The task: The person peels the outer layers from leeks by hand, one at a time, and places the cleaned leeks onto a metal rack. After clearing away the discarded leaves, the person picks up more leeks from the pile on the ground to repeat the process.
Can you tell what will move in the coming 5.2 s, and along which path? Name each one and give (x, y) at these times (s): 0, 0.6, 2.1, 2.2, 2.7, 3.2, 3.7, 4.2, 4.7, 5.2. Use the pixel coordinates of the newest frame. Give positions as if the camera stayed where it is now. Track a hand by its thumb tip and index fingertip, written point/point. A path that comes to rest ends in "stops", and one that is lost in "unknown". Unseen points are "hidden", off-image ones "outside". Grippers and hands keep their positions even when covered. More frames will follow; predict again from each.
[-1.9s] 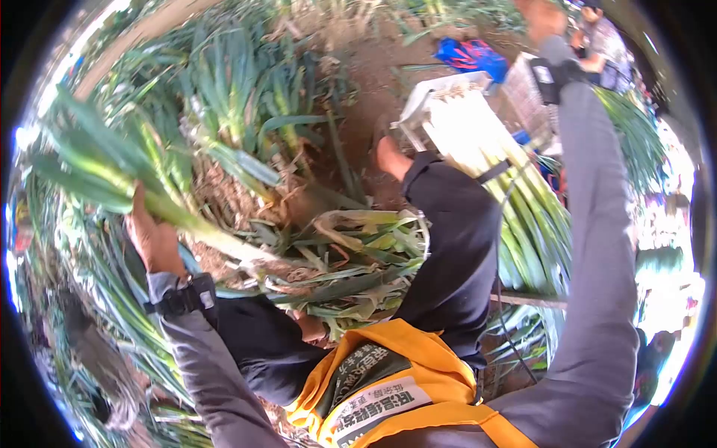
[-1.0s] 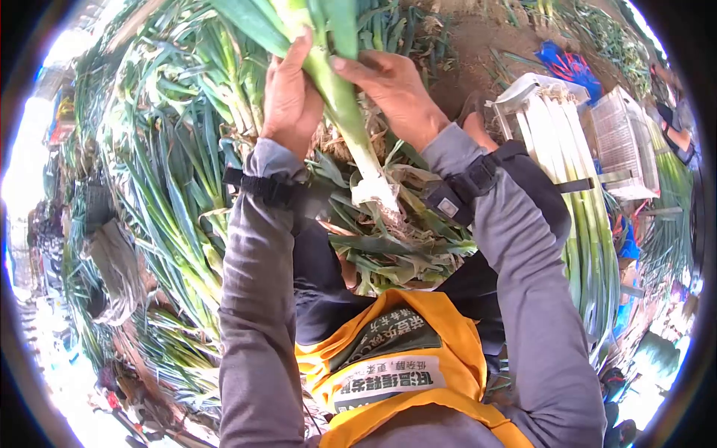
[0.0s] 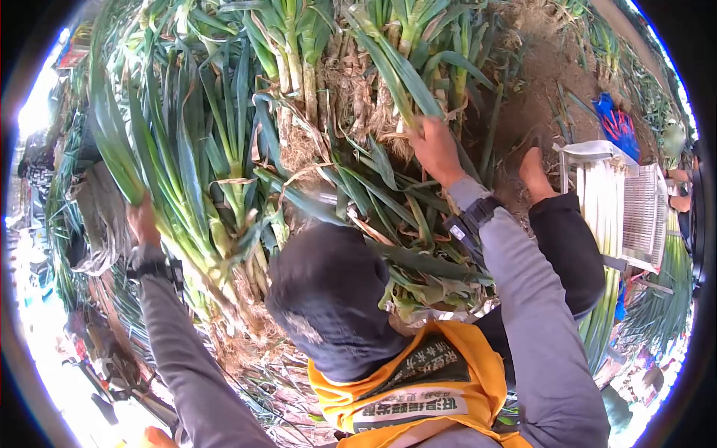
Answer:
thick leek with loose white skin: (151, 218) (195, 234) (200, 262) (200, 262) (200, 262) hidden hidden hidden hidden hidden
large leek with dry brown sheath: (401, 62) (401, 62) (464, 124) (478, 151) (348, 95) (174, 226) (189, 242) (188, 233) (205, 220) (217, 216)
leek with fanned leaves: hidden hidden (454, 110) (454, 110) (454, 110) (449, 111) (475, 126) (247, 171) (261, 188) (261, 188)
long thick leek: hidden hidden hidden hidden hidden (407, 81) (407, 81) (407, 81) (410, 76) (439, 105)
left hand: (147, 191)/(144, 189) (176, 216)/(161, 211) (285, 130)/(296, 130) (346, 101)/(363, 110) (300, 61)/(306, 52) (164, 209)/(159, 208) (186, 234)/(176, 224) (199, 233)/(176, 225) (217, 221)/(195, 209) (234, 206)/(215, 191)
right hand: (403, 133)/(415, 125) (406, 195)/(396, 177) (457, 244)/(464, 216) (468, 274)/(479, 235) (420, 227)/(428, 195) (426, 108)/(420, 116) (455, 151)/(463, 139) (281, 219)/(279, 200) (389, 112)/(410, 98) (448, 183)/(443, 182)

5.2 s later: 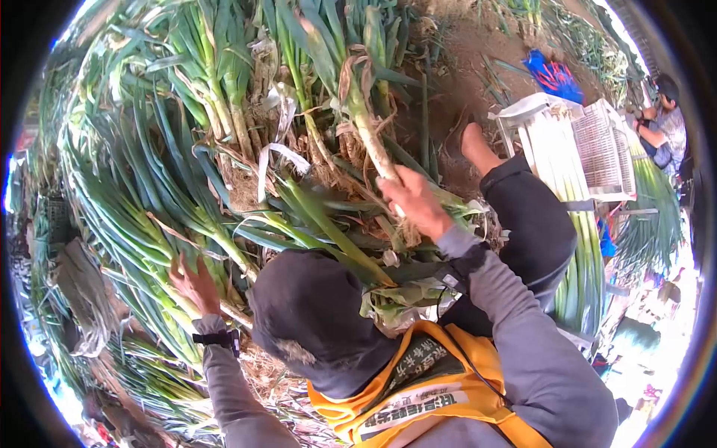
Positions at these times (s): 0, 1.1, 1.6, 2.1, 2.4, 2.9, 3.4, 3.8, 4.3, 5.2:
large leek with dry brown sheath: (185, 272) (188, 306) (188, 306) (188, 306) hidden hidden hidden hidden hidden hidden
long thick leek: (358, 112) (332, 115) (322, 141) (295, 118) (332, 128) (314, 122) (355, 120) (348, 127) (346, 152) (360, 149)
left hand: (198, 259)/(177, 249) (291, 17)/(303, 10) (262, 24)/(272, 12) (227, 27)/(230, 20) (272, 7)/outside (294, 29)/(281, 14) (332, 22)/(317, 9) (298, 43)/(303, 37) (328, 40)/(326, 39) (345, 33)/(363, 22)
right hand: (382, 184)/(378, 184) (391, 118)/(392, 74) (338, 126)/(328, 92) (421, 259)/(419, 238) (407, 194)/(418, 140) (413, 288)/(409, 283) (366, 149)/(385, 92) (367, 114)/(358, 95) (428, 232)/(424, 213) (397, 122)/(382, 94)

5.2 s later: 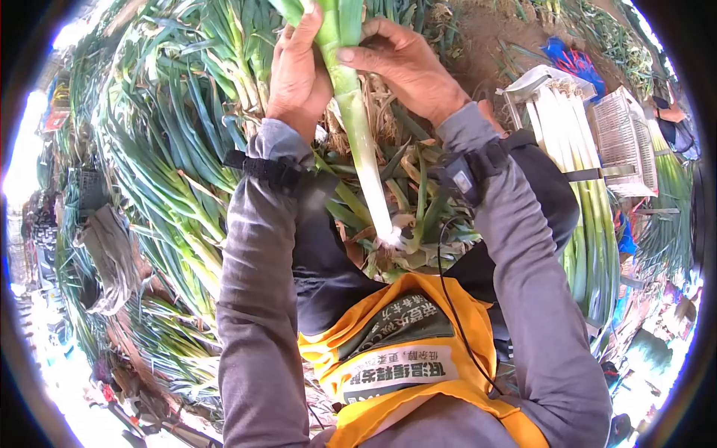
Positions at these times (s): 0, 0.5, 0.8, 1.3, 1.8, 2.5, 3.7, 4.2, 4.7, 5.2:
long thick leek: (350, 101) (321, 103) (290, 99) (327, 83) (339, 78) (274, 104) (295, 121) (276, 105) (269, 110) (282, 91)
left hand: (311, 9)/(332, 2) (302, 17)/(286, 1) (257, 27)/(234, 16) (237, 22)/(252, 15) (279, 19)/(276, 16) (200, 50)/(204, 55) (234, 70)/(242, 72) (189, 69)/(205, 65) (190, 67)/(204, 63) (220, 37)/(231, 38)
right hand: (345, 59)/(342, 46) (360, 114)/(355, 103) (424, 219)/(422, 210) (339, 111)/(350, 87) (353, 131)/(352, 124) (386, 231)/(391, 218) (419, 264)/(420, 264) (503, 171)/(486, 179) (374, 188)/(374, 198) (442, 120)/(434, 89)

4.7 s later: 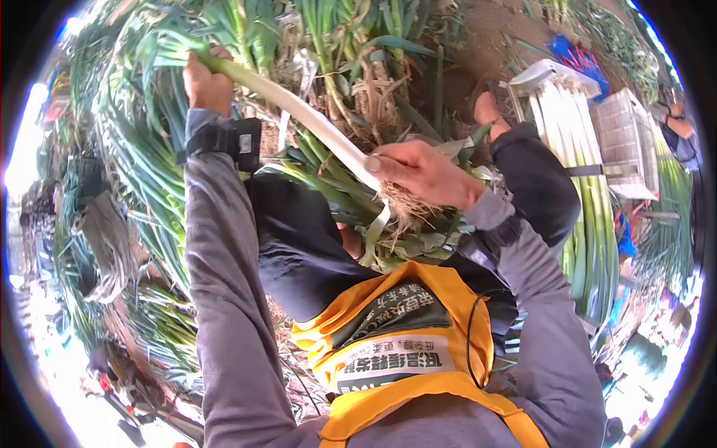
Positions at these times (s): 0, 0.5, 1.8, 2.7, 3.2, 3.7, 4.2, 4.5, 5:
long thick leek: (269, 92) (286, 75) (344, 95) (285, 110) (324, 66) (313, 57) (289, 57) (265, 65) (271, 89)
left hand: (192, 51)/(205, 47) (222, 20)/(233, 21) outside (232, 33)/(216, 12) outside (263, 2)/(249, 2) (233, 9)/(219, 11) (200, 22)/(187, 28) (204, 63)/(198, 57)
right hand: (372, 170)/(373, 182) (444, 103)/(436, 73) (400, 62)/(400, 42) (452, 152)/(459, 148) (332, 71)/(335, 59) (378, 157)/(384, 146) (400, 207)/(405, 205) (407, 199)/(409, 188) (436, 166)/(435, 172)

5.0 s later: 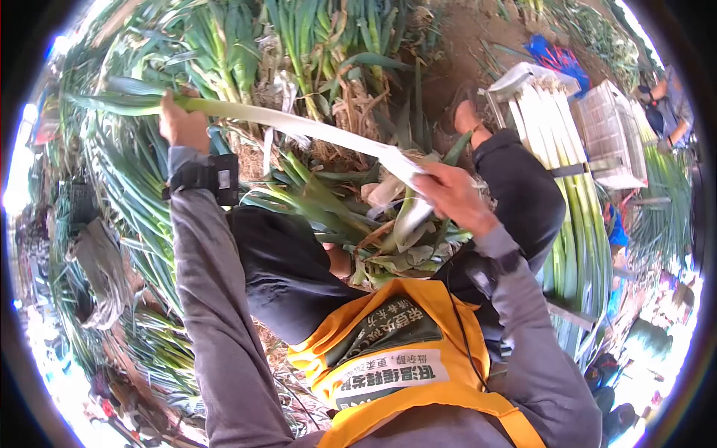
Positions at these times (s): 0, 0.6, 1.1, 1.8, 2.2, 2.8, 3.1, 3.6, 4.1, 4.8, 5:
long thick leek: (252, 114) (294, 64) (567, 83) (621, 202) (598, 181) (587, 166) stops
thin leek: (308, 90) (308, 90) (308, 90) (308, 90) (308, 90) (308, 90) (308, 90) (308, 90) (307, 90) (324, 91) (342, 86)
left hand: (185, 92)/(179, 86) (201, 66)/(216, 58) (429, 39)/(441, 48) (469, 85)/(470, 93) (456, 85)/(456, 91) (456, 93)/(451, 99) (478, 151)/(473, 149) (376, 211)/(393, 173) (340, 193)/(358, 148) (320, 52)/(327, 59) (331, 47)/(343, 49)
right hand: (415, 183)/(415, 190) (400, 165)/(398, 145) (544, 66)/(541, 47) (619, 216)/(625, 215) (594, 197)/(601, 189) (610, 191)/(610, 182) (643, 144)/(632, 130) (331, 102)/(335, 105) (321, 144)/(328, 148) (373, 190)/(381, 181) (363, 138)/(366, 137)

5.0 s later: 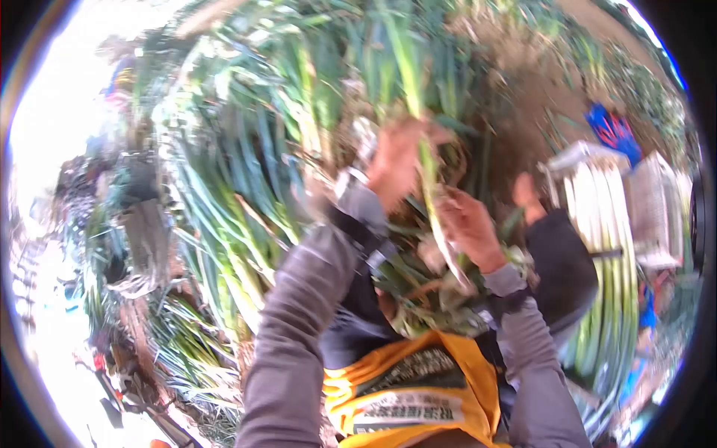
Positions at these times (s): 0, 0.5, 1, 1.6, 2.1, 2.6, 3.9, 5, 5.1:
thin leek: (426, 157) (402, 162) (379, 152) (376, 155) (390, 147) (368, 120) (347, 123) (334, 131) (339, 139)
left hand: (422, 120)/(431, 121) (387, 92)/(405, 102) (346, 72)/(366, 59) (329, 73)/(349, 76) (361, 78)/(372, 68) (353, 82)/(351, 76) (312, 84)/(272, 81) (278, 90)/(292, 89) (278, 90)/(291, 89)
right hand: (436, 207)/(438, 205) (423, 190)/(426, 181) (434, 235)/(437, 215) (437, 253)/(438, 244) (414, 183)/(418, 167) (410, 204)/(412, 191) (426, 247)/(428, 239) (426, 215)/(437, 180) (421, 208)/(430, 176)

